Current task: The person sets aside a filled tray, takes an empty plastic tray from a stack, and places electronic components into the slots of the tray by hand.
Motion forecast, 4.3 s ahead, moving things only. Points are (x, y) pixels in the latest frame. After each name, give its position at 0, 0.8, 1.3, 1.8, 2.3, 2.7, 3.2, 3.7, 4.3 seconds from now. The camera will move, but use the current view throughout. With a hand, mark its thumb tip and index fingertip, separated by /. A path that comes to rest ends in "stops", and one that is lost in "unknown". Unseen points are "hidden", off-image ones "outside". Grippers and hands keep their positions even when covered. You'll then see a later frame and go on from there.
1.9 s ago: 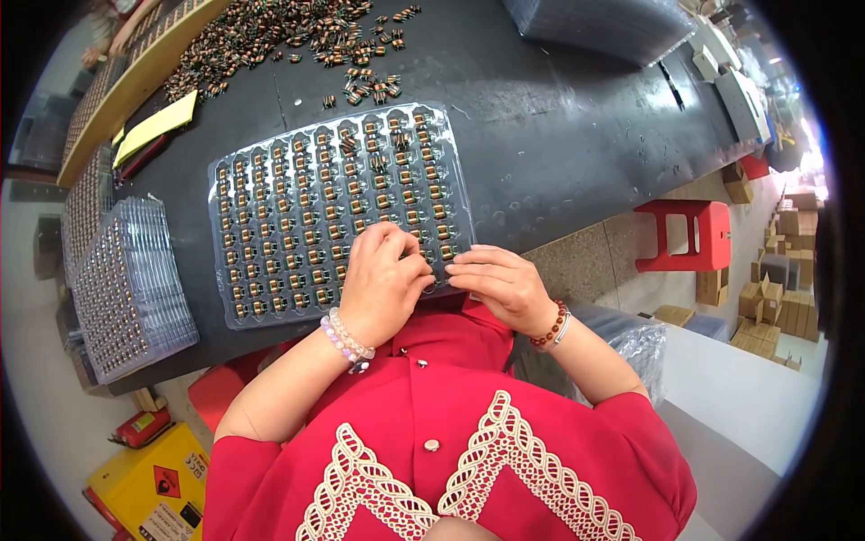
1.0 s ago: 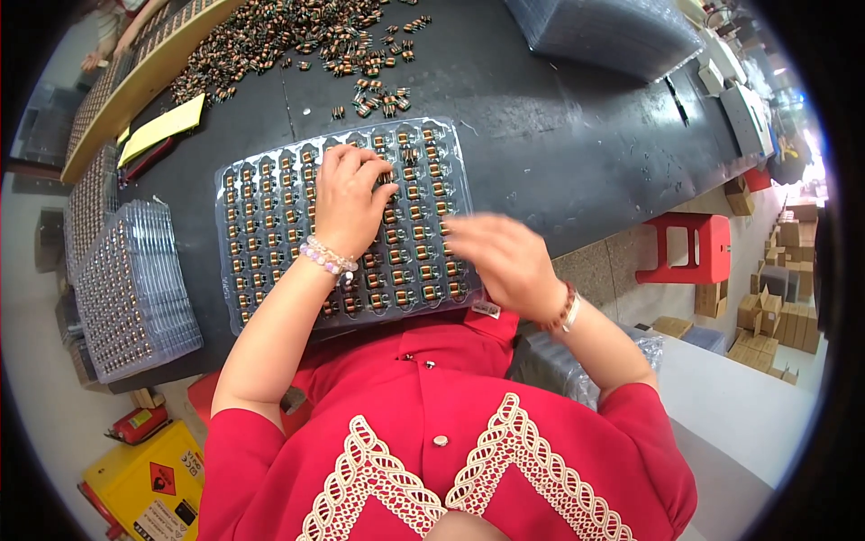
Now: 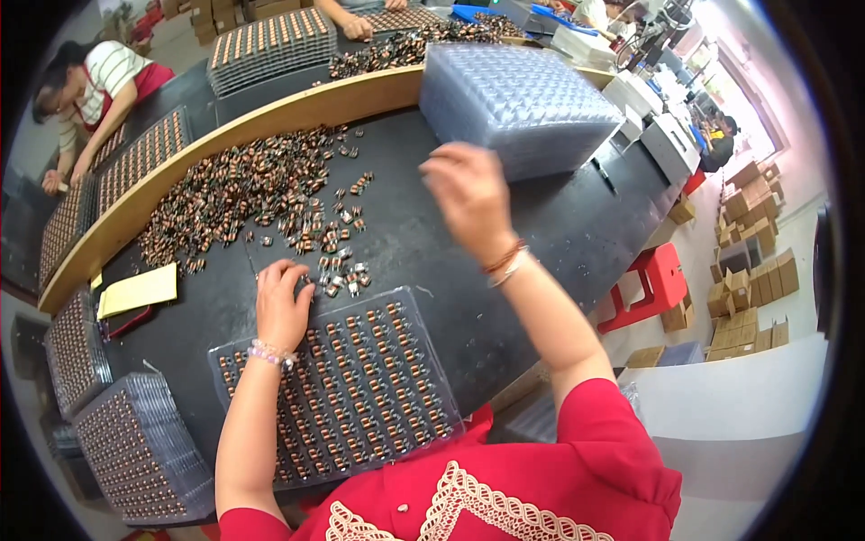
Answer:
empty clear plastic tray: (524, 85) (528, 84) (441, 222) (333, 395) (338, 380) stops
handful of copper coil components: hidden hidden hidden hidden hidden hidden hidden (265, 193) (276, 231)
left hand: (305, 286)/(302, 269) (304, 292)/(300, 274) (539, 407)/(580, 320) (240, 405)/(207, 377) (245, 401)/(222, 374) (194, 222)/(182, 229) (211, 181)/(197, 188) (257, 200)/(251, 194) (274, 210)/(272, 209)
right hand: (438, 180)/(433, 168) (528, 77)/(527, 79) unknown

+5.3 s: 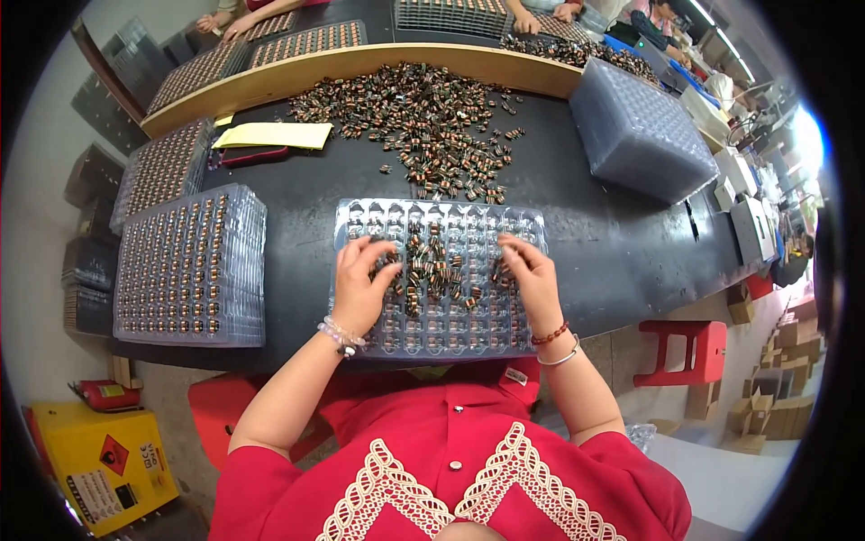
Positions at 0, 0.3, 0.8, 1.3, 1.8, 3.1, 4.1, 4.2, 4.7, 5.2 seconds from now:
empty clear plastic tray: (441, 279) (439, 278) (439, 282) (463, 291) stops
left hand: (395, 268)/(391, 251) (366, 240)/(370, 226) (354, 219)/(356, 213) (380, 214)/(379, 201) (398, 178)/(397, 175) (432, 232)/(433, 229) (411, 228)/(409, 222) (411, 226)/(409, 220) (395, 237)/(392, 236) (401, 229)/(401, 224)
right hand: (508, 252)/(499, 246) (500, 233)/(498, 217) (469, 225)/(462, 217) (496, 213)/(491, 203) (461, 227)/(466, 222) (461, 268)/(462, 255) (465, 269)/(463, 257) (466, 268)/(465, 256) (483, 228)/(485, 218) (485, 231)/(484, 229)

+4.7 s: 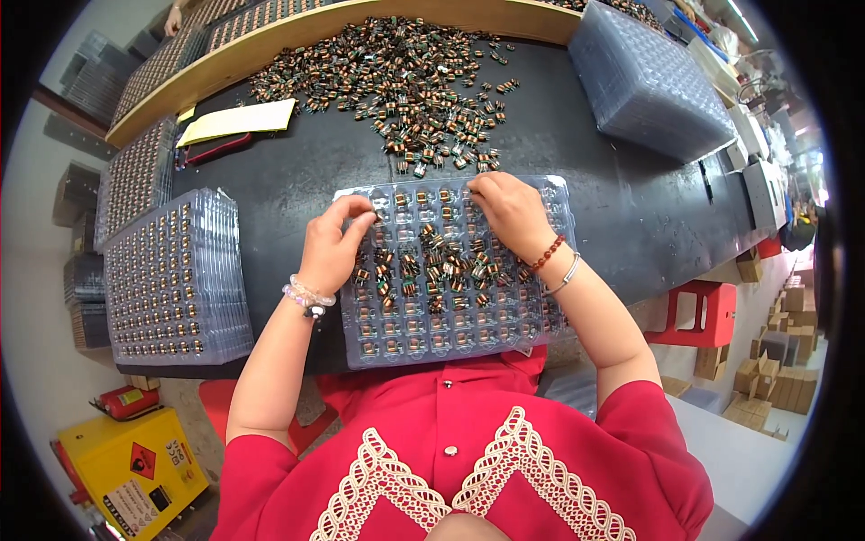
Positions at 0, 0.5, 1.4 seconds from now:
left hand: (375, 220)/(373, 218) (382, 209)/(382, 204) (405, 218)/(404, 210)
right hand: (477, 199)/(478, 188) (480, 202)/(479, 199) (452, 260)/(445, 246)

